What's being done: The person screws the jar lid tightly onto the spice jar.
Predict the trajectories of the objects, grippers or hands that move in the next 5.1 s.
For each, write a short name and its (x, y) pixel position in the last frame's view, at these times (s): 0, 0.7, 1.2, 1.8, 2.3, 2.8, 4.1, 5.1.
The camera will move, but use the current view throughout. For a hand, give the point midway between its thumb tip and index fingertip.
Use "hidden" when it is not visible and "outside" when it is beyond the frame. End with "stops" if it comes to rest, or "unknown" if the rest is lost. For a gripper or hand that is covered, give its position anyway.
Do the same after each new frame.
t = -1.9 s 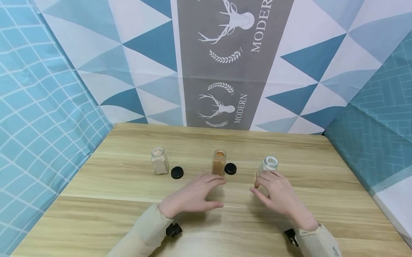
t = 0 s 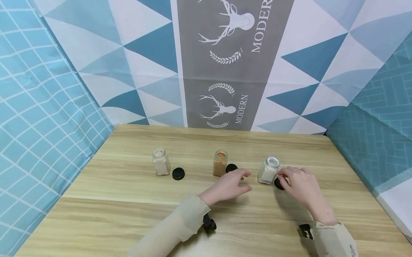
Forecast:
black jar lid: (279, 183) (279, 183) (279, 183) (281, 183) (281, 182) (281, 182) (285, 171) (286, 160)
left hand: (249, 181) (256, 182) (258, 178) (261, 173) stops
right hand: (277, 178) (277, 178) (277, 180) (278, 181) (277, 183) (277, 182) (283, 171) (285, 159)

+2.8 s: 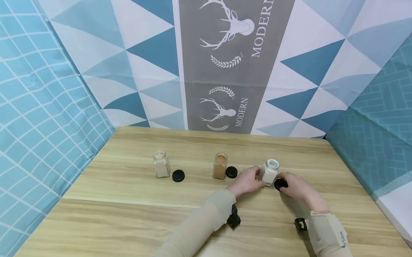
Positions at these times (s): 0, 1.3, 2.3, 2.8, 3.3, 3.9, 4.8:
black jar lid: (281, 184) (285, 173) (286, 163) (285, 162) (284, 161) (282, 161) (278, 160)
right hand: (277, 185) (282, 174) (285, 162) (284, 161) (283, 160) (280, 160) (277, 160)

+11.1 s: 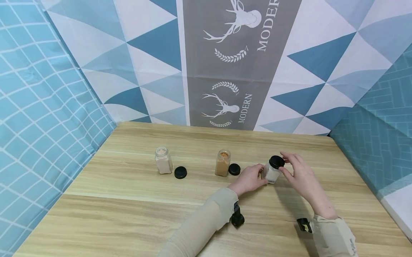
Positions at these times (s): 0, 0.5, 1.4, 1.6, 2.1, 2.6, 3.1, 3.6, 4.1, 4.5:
right hand: (278, 161) (273, 160) (271, 159) (272, 160) (278, 163) (278, 162) (275, 162) stops

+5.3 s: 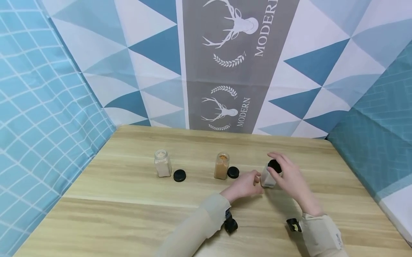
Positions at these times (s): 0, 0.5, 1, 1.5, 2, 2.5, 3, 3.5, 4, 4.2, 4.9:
black jar lid: (233, 172) (233, 172) (233, 172) (233, 172) (233, 172) (232, 171) (232, 171) (232, 171) (236, 165) (237, 161) (234, 151)
left hand: (260, 185) (248, 187) (233, 187) (218, 187) (212, 173) (216, 169) stops
right hand: (267, 162) (254, 160) (246, 160) (235, 163) (230, 166) (227, 170) (227, 173) (228, 173) (231, 165) (233, 160) (230, 151)

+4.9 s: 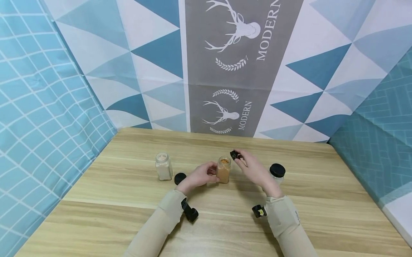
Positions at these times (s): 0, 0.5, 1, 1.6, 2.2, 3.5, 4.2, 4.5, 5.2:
black jar lid: (236, 155) (229, 157) (225, 160) stops
right hand: (231, 154) (226, 156) (220, 160) (219, 161) (219, 161) (223, 160) (221, 162) (223, 161) (226, 160)

